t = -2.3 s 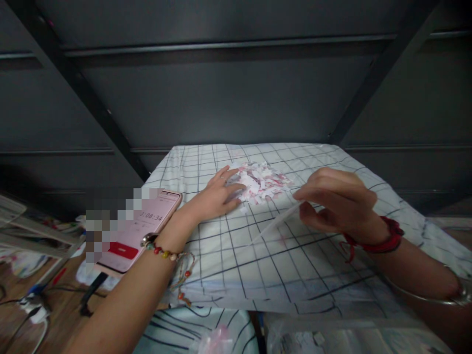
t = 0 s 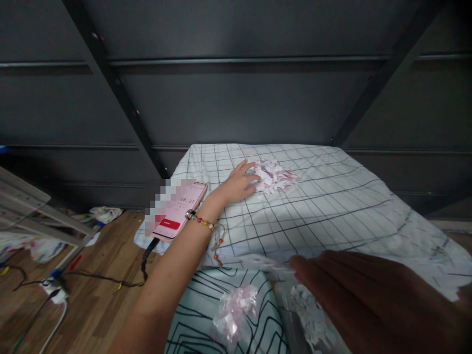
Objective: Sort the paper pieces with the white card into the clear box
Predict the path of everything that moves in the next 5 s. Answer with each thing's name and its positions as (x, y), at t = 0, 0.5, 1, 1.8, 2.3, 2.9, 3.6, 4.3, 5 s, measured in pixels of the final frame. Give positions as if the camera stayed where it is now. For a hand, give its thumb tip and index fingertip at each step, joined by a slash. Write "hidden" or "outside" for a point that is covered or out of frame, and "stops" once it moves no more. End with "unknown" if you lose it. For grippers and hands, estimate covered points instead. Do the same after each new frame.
white slotted plastic card: (271, 265) (318, 176) (294, 160) (306, 166) (305, 167) (306, 168) (300, 170) (300, 172) (298, 177)
right hand: (315, 298)/(287, 293) (327, 159)/(318, 157) (310, 147)/(299, 148) (320, 150)/(314, 153) (319, 152)/(313, 155) (321, 152)/(315, 155) (316, 157)/(304, 159) (318, 156)/(304, 161) (313, 159)/(302, 165)

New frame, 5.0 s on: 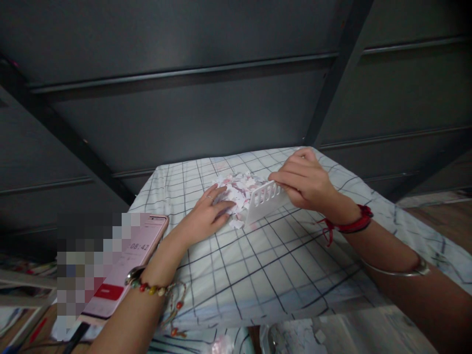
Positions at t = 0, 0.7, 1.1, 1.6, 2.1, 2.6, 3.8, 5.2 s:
white slotted plastic card: (266, 201) (265, 198) (262, 194) (272, 201) (270, 195) (266, 204) (265, 197) (265, 210)
right hand: (278, 177)/(270, 184) (279, 177)/(270, 183) (279, 175)/(268, 180) (282, 175)/(275, 182) (282, 173)/(272, 178) (278, 181)/(271, 187) (278, 180)/(266, 184) (286, 192)/(272, 197)

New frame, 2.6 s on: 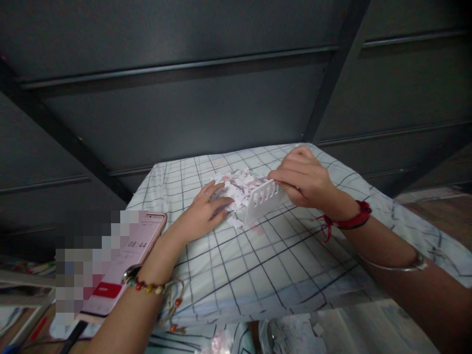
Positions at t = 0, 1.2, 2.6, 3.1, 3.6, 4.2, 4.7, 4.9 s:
white slotted plastic card: (264, 201) (263, 193) (263, 206) (263, 212) (259, 196) (251, 198) (256, 191) (257, 190)
left hand: (226, 211)/(233, 203) (226, 210)/(233, 203) (226, 213)/(232, 205) (225, 213)/(232, 206) (225, 213)/(230, 206) (222, 213)/(222, 211) (223, 211)/(228, 213) (225, 211)/(231, 214)
right hand: (276, 177)/(269, 184) (276, 176)/(264, 180) (284, 188)/(270, 193) (283, 196)/(268, 202) (283, 180)/(267, 182) (271, 184)/(258, 186) (273, 175)/(263, 179) (271, 173)/(261, 177)

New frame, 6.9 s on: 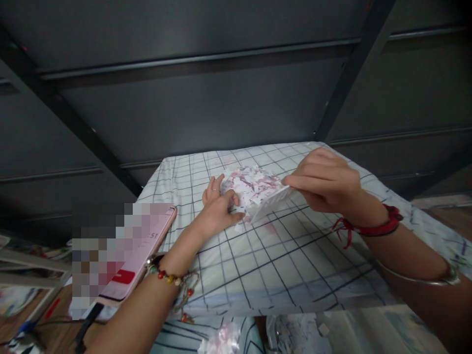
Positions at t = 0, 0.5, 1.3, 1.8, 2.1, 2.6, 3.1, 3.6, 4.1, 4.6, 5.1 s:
white slotted plastic card: (272, 202) (269, 197) (274, 195) (276, 200) (276, 194) (278, 195) (279, 193) (281, 190) (271, 197) (282, 205) (279, 198)
left hand: (239, 216)/(235, 208) (236, 215)/(233, 206) (243, 219)/(236, 209) (243, 220)/(238, 209) (243, 221)/(237, 209) (237, 212)/(234, 206) (239, 216)/(234, 208) (247, 232)/(237, 209) (239, 222)/(230, 202) (230, 213)/(228, 201) (233, 208)/(231, 201)
right hand: (296, 181)/(281, 188) (296, 183)/(280, 188) (294, 178)/(284, 183) (292, 179)/(284, 184) (292, 174)/(284, 180) (291, 176)/(282, 179) (293, 173)/(285, 178) (296, 171)/(286, 175) (289, 179)/(277, 184) (290, 186)/(282, 189) (295, 177)/(288, 183)

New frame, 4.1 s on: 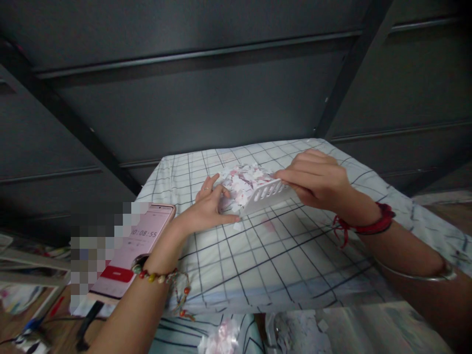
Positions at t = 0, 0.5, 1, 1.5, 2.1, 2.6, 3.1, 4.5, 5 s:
white slotted plastic card: (269, 195) (280, 203) (277, 196) (283, 186) (308, 235) (310, 253) outside (253, 189) (266, 184)
left hand: (237, 221)/(228, 200) (229, 212)/(226, 199) (232, 207)/(229, 199) (233, 208)/(231, 201) (232, 207)/(233, 201) (219, 243)/(215, 217) (191, 280)/(199, 247) (218, 187)/(204, 178) (221, 191)/(209, 180)
right hand: (287, 177)/(275, 182) (287, 183)/(280, 187) (293, 174)/(286, 181) (293, 163)/(288, 171) (359, 243)/(333, 244) (364, 258)/(332, 262) outside (279, 166)/(265, 171) (281, 168)/(271, 172)

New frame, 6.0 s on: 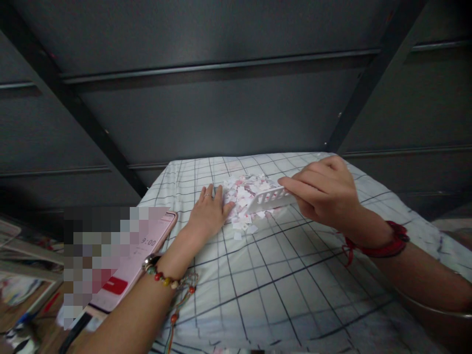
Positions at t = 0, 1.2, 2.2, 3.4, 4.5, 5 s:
white slotted plastic card: (272, 200) (276, 204) (272, 208) (273, 214) (272, 213) (261, 228)
small bunch of white paper pieces: (243, 229) (245, 232) (246, 233) (246, 233) (246, 233) (253, 250)
left hand: (233, 203)/(221, 188) (242, 213)/(227, 188) stops
right hand: (292, 184)/(279, 188) (293, 187)/(285, 191) (293, 190)/(284, 195) (292, 195)/(282, 201) (288, 199)/(282, 203) (283, 209)/(281, 216)

